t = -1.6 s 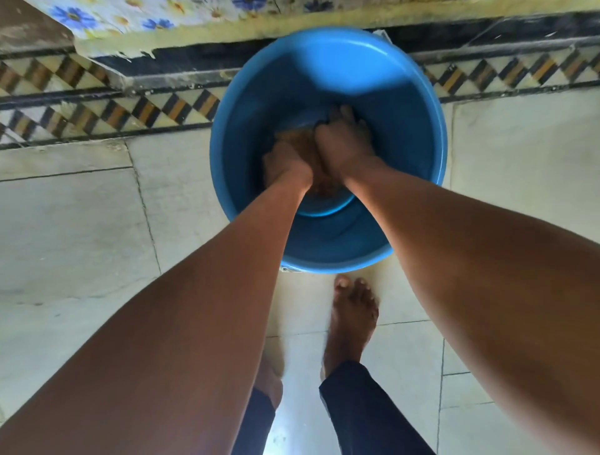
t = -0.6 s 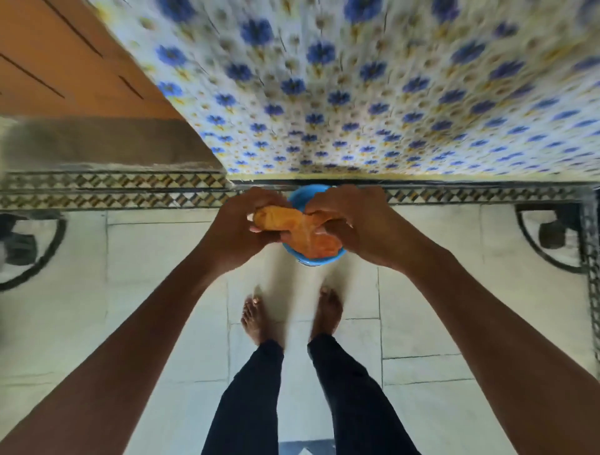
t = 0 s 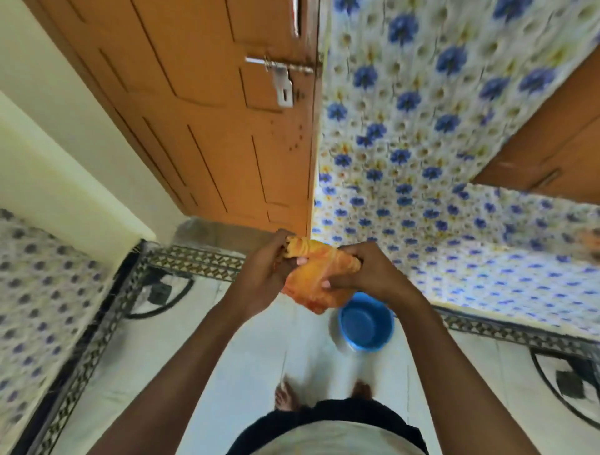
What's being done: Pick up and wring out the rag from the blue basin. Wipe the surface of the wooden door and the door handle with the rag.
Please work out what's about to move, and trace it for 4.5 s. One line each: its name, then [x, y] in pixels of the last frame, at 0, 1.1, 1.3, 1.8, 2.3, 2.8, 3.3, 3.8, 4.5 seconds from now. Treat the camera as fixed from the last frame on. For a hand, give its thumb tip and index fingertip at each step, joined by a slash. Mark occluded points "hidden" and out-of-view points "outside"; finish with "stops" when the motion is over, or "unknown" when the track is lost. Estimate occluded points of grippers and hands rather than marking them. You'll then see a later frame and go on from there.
orange and yellow rag: [317, 273] [251, 95] [235, 70] [225, 79] outside outside outside [297, 1] outside
left hand: [301, 256]/[300, 251] [233, 81]/[228, 81] [243, 64]/[234, 58] [230, 42]/[226, 39] outside outside outside stops
right hand: [325, 285]/[330, 274] [251, 92]/[279, 76] [239, 96]/[267, 66] [238, 76]/[245, 73] outside [289, 2]/outside outside [287, 22]/outside [285, 17]/outside

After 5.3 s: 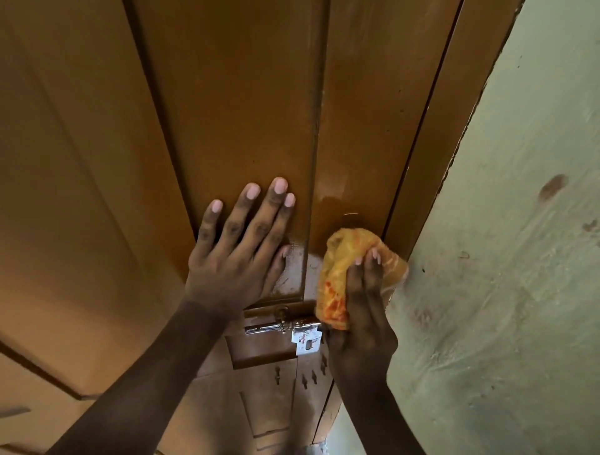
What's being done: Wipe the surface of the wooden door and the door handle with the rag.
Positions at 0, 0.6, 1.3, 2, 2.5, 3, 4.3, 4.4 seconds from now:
orange and yellow rag: [352, 268] [351, 248] [358, 276] [355, 284] [349, 295] [342, 307] [363, 289] [364, 264]
left hand: [281, 241]/[278, 194] [282, 243]/[278, 195] [258, 270]/[265, 231] [255, 270]/[265, 231] unknown
right hand: [334, 292]/[359, 262] [335, 271]/[356, 243] [340, 286]/[369, 266] [340, 301]/[346, 290] unknown

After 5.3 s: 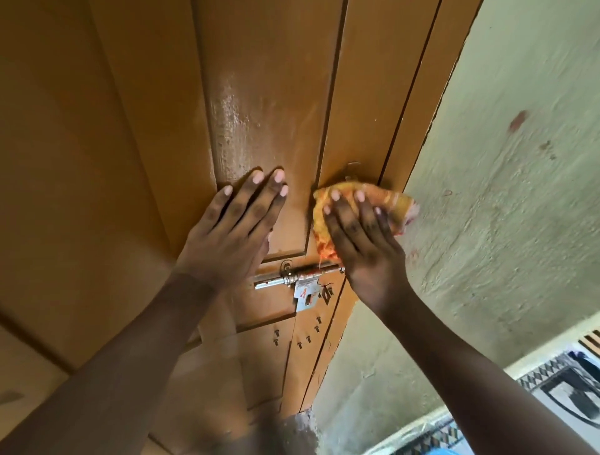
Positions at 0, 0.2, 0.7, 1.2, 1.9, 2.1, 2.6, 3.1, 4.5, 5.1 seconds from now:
orange and yellow rag: [356, 214] [348, 245] [346, 221] [350, 236] [321, 263] [347, 264] [346, 259] [353, 249] [307, 280] [285, 285]
left hand: [269, 227]/[281, 184] [266, 227]/[280, 183] [267, 227]/[280, 185] [270, 228]/[282, 185] [272, 230]/[281, 185] [272, 230]/[281, 186] [272, 229]/[281, 186] [272, 228]/[281, 184] [237, 293]/[245, 256] [247, 289]/[240, 250]
right hand: [336, 235]/[336, 204] [340, 262]/[328, 235] [333, 243]/[339, 206] [351, 251]/[365, 219] [333, 278]/[330, 253] [354, 272]/[350, 254] [351, 273]/[348, 253] [352, 262]/[349, 243] [316, 296]/[324, 262] [270, 311]/[265, 275]

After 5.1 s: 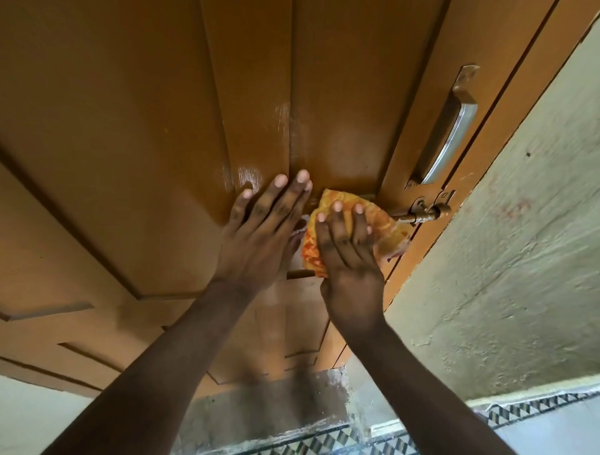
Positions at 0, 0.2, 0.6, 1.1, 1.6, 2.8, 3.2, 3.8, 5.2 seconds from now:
orange and yellow rag: [349, 229] [365, 231] [364, 232] [355, 233] [361, 237] [411, 270] [386, 234] [393, 229] [376, 235]
left hand: [306, 228]/[304, 181] [303, 228]/[302, 182] [304, 230]/[302, 185] [303, 229]/[304, 187] [304, 227]/[304, 184] [336, 225]/[310, 183] [323, 234]/[329, 215] [325, 228]/[330, 225] [329, 221]/[328, 226]
right hand: [328, 257]/[326, 215] [357, 263]/[349, 223] [349, 260]/[348, 218] [333, 257]/[330, 216] [341, 258]/[333, 232] [437, 284]/[439, 240] [371, 265]/[377, 217] [379, 257]/[394, 212] [368, 263]/[370, 221]

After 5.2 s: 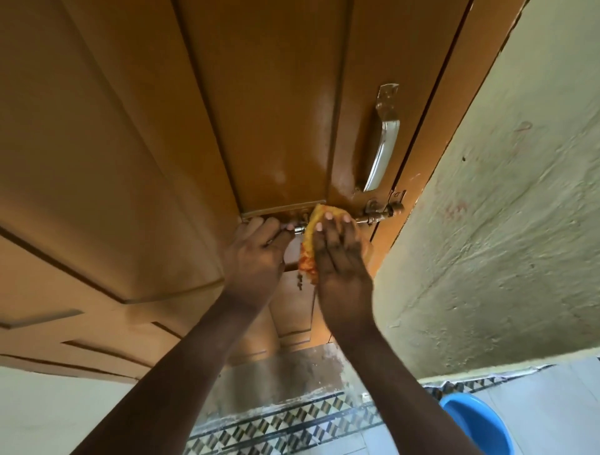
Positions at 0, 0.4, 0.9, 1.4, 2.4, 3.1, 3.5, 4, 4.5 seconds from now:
orange and yellow rag: [330, 238] [349, 229] [355, 231] [372, 226] [381, 225] [365, 234] [347, 236] [321, 255] [318, 250]
left hand: [285, 228]/[285, 233] [282, 232]/[287, 230] [278, 239]/[288, 231] [280, 233]/[286, 232] [282, 233]/[287, 229] [281, 227]/[283, 237] [282, 232]/[285, 233] [285, 228]/[287, 230] [287, 229]/[285, 228]
right hand: [324, 265]/[324, 226] [336, 268]/[353, 218] [352, 260]/[362, 214] [367, 235]/[384, 202] [367, 252]/[386, 210] [360, 249]/[387, 228] [337, 262]/[369, 228] [307, 280]/[327, 243] [309, 270]/[336, 242]

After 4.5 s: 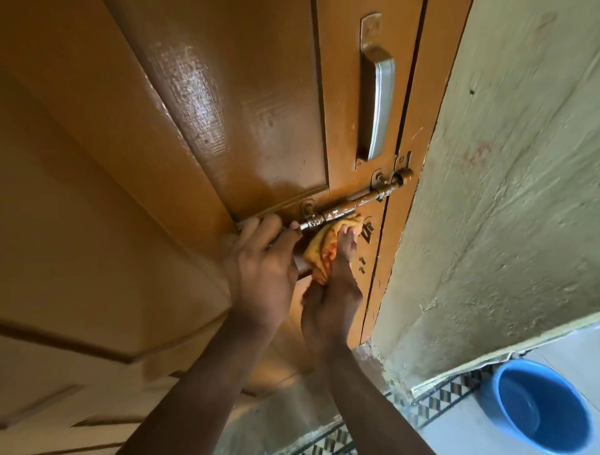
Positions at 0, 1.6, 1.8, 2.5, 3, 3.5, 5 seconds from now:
orange and yellow rag: [331, 245] [372, 266] [362, 233] [347, 244] [338, 250] [328, 268] [388, 222]
left hand: [292, 228]/[288, 229] [283, 217]/[289, 225] [283, 227]/[288, 236] [287, 230]/[284, 233] [294, 230]/[289, 235] [281, 235]/[285, 232] [275, 243]/[286, 240]
right hand: [327, 269]/[348, 229] [372, 287]/[391, 249] [357, 259]/[369, 216] unknown

